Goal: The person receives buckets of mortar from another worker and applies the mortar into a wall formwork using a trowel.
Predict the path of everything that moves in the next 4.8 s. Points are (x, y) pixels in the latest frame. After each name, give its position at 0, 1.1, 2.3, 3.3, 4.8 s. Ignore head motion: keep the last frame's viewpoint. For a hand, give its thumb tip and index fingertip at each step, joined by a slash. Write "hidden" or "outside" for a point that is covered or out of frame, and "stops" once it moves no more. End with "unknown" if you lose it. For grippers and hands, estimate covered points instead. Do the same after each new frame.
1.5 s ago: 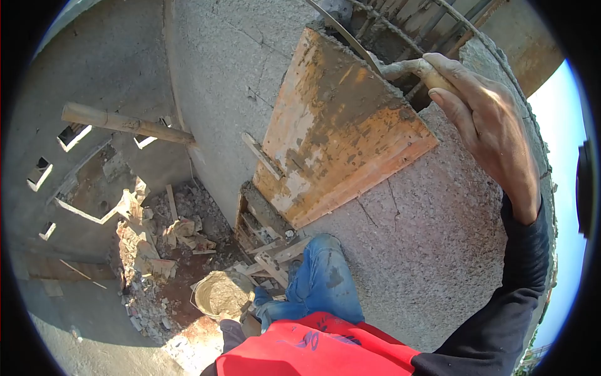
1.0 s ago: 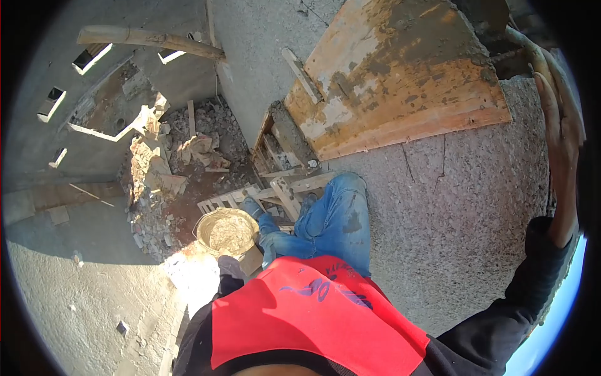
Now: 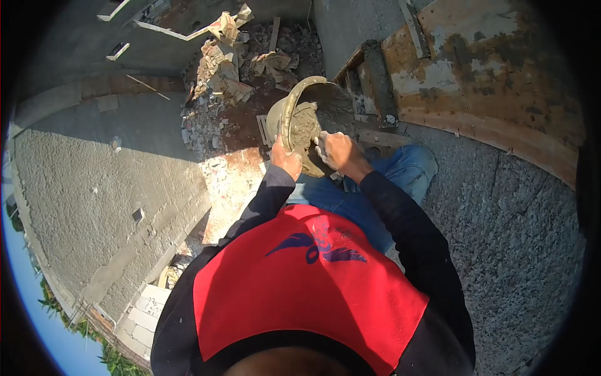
steel trowel with wooden handle: (315, 139) hidden (384, 134) (413, 96) (462, 192)
mortar-coated bucket with cracked rim: (310, 124) (328, 106) (335, 111) (342, 110) (364, 76)
left hand: (298, 149)/(291, 127) (294, 122)/(295, 98) (299, 134)/(290, 100) (312, 132)/(308, 103) (321, 119)/(318, 88)

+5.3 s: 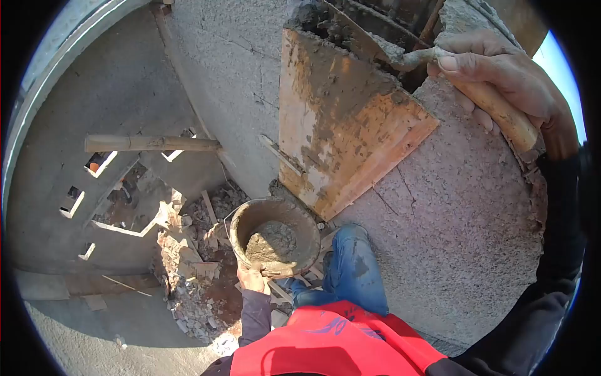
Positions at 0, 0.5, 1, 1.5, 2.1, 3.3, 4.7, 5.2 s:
steel trowel with wooden handle: (408, 61) (276, 228) (287, 254) (287, 250) (434, 71) (284, 257) (300, 205) (287, 223)
mortar-coated bucket with cracked rim: (274, 238) (271, 241) (269, 247) (273, 246) (277, 223) (282, 240) (279, 213) (268, 224)
left hand: (262, 265)/(248, 247) (264, 268)/(253, 251) (263, 276)/(250, 256) (257, 278)/(243, 261) (259, 258)/(244, 236) (267, 274)/(255, 249) (265, 249)/(250, 227) (254, 258)/(241, 233)
right hand: (439, 64)/(435, 84) (292, 240)/(290, 234) (302, 250)/(299, 246) (322, 263)/(316, 251) (483, 74)/(459, 88) (306, 267)/(300, 256) (314, 222)/(310, 216) (301, 229)/(300, 222)

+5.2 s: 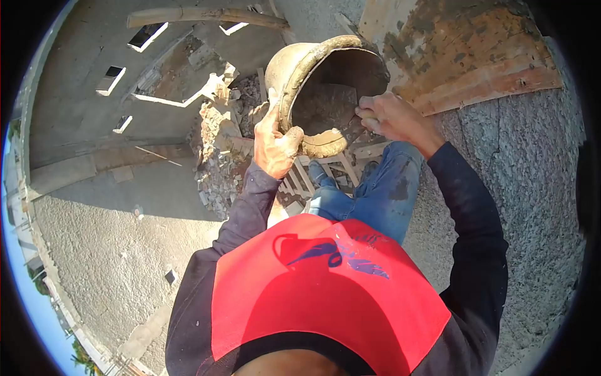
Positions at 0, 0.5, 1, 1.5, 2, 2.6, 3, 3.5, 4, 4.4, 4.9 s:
steel trowel with wooden handle: (347, 106) (333, 124) hidden (372, 80) hidden (342, 106) (322, 96) (338, 101) (324, 121) (387, 31) (398, 50)
mortar-coated bucket with cracked rim: (326, 97) (328, 108) (326, 95) (338, 94) (345, 108) (314, 118) (312, 108) (316, 93) (322, 101) (319, 113) (320, 102)
left hand: (296, 132)/(289, 100) (290, 142)/(281, 113) (288, 133)/(276, 100) (307, 127)/(296, 98) (313, 135)/(305, 111) (293, 149)/(286, 127) (291, 138)/(285, 112) (301, 125)/(287, 96) (286, 129)/(278, 103) (282, 137)/(274, 110) (291, 132)/(281, 108)
right hand: (361, 119)/(363, 111) (363, 160)/(362, 139) unknown

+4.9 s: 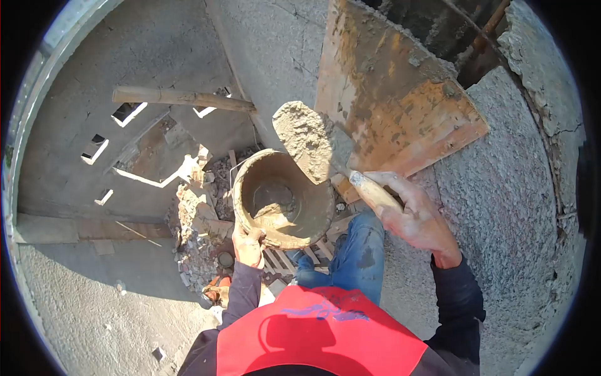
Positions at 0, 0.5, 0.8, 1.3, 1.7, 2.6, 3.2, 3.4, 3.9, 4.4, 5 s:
steel trowel with wooden handle: (333, 160) (291, 171) (291, 165) (290, 203) (288, 200) (447, 51) (434, 113) (412, 104) (308, 225) (412, 144) (460, 86)
mortar-coated bucket with cracked rim: (283, 199) (277, 189) (274, 181) (282, 192) (274, 188) (288, 225) (268, 246) (270, 260) (187, 216) hidden hidden
left hand: (261, 228)/(250, 207) (259, 218)/(252, 197) (268, 211)/(249, 193) (254, 226)/(246, 200) (250, 222)/(240, 207) (274, 247)/(264, 233) (257, 260)/(253, 254) (258, 272)/(257, 267) (175, 235)/(169, 236) (253, 192)/(249, 184) (256, 212)/(252, 203)
right hand: (381, 204)/(372, 175) (311, 199)/(299, 186) (302, 190)/(303, 181) (314, 219)/(306, 202) (320, 227)/(314, 214) (444, 138)/(455, 87) (415, 120)/(434, 88) (397, 122)/(414, 88) (322, 256)/(324, 235) (406, 220)/(423, 185) (448, 167)/(473, 128)

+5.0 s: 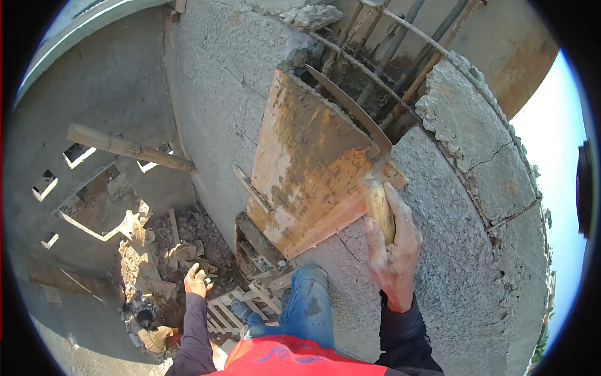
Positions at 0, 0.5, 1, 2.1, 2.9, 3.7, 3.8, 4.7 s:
steel trowel with wooden handle: (377, 152) (268, 275) (256, 268) (253, 276) (263, 251) (232, 250) (212, 253) (261, 278)
left hand: (203, 272)/(198, 264) (251, 163)/(247, 124) (251, 154)/(254, 128) (238, 372)/(233, 374) (239, 350)/(240, 351) (232, 344)/(227, 342) (228, 342)/(229, 341) (228, 323)/(223, 316)
right hand: (370, 219)/(389, 184) (278, 311)/(281, 299) (261, 286)/(264, 274) (264, 289)/(267, 282) (263, 256)/(270, 259) (238, 261)/(245, 254) (233, 264)/(238, 256) (272, 296)/(279, 290)

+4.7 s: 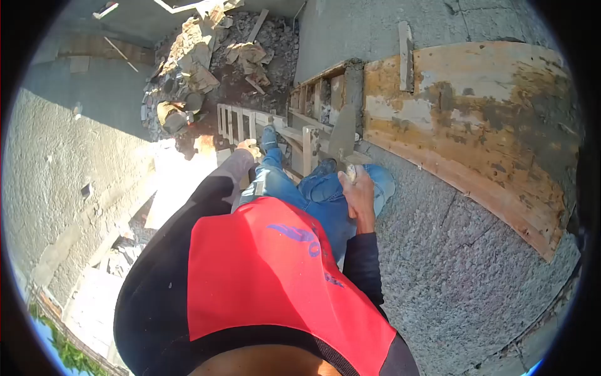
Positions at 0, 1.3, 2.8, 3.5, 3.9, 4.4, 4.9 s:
steel trowel with wooden handle: (345, 146) (350, 135) (351, 103) (363, 155) (351, 158) (349, 159) (361, 144)
mortar bucket with wire handle: (194, 102) (213, 134) (284, 133) (328, 136) (325, 134) (317, 134) (318, 134)
left hand: (256, 151)/(256, 141) (218, 147)/(208, 147) (299, 155)/(288, 152) (343, 151)/(336, 146) (328, 147)/(327, 140) (295, 126)/(295, 118) (295, 131)/(295, 123)
right hand: (341, 173)/(350, 172) (352, 148)/(355, 137) (348, 126)/(354, 124) (342, 174)/(349, 174) (332, 174)/(339, 172) (332, 175)/(342, 172) (364, 158)/(368, 157)

